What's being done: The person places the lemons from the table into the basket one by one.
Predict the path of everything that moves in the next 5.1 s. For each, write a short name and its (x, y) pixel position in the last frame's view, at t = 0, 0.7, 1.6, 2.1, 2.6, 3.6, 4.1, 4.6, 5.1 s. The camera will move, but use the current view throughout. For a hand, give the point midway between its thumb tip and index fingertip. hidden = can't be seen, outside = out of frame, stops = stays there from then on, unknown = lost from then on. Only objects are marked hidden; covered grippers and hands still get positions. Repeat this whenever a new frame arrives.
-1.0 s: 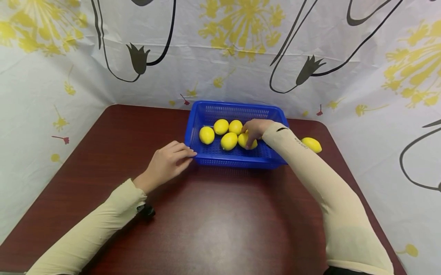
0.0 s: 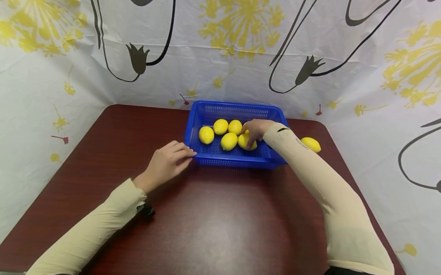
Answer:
right hand: (248, 140) (253, 129) (263, 107) (266, 113) (281, 116) (302, 127) (306, 137) stops

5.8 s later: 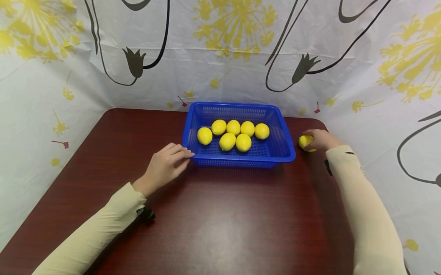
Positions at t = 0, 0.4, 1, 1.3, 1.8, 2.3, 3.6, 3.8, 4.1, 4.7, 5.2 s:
yellow lemon: (309, 143) (309, 144) (309, 145) (309, 145) (311, 143) (316, 134) (304, 119) (296, 119) (284, 120) (269, 128) (264, 132)
right hand: (308, 141) (309, 143) (308, 144) (308, 145) (311, 143) (316, 137) (303, 121) (294, 121) (283, 122) (268, 129) (262, 133)

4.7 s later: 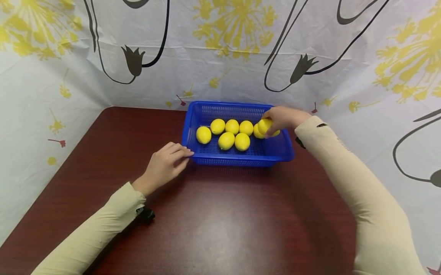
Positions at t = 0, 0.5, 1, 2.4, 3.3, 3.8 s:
yellow lemon: (268, 128) (263, 132) (260, 136) (257, 146) (254, 148) (254, 148)
right hand: (267, 129) (260, 133) (259, 139) (255, 143) (260, 131) (262, 126)

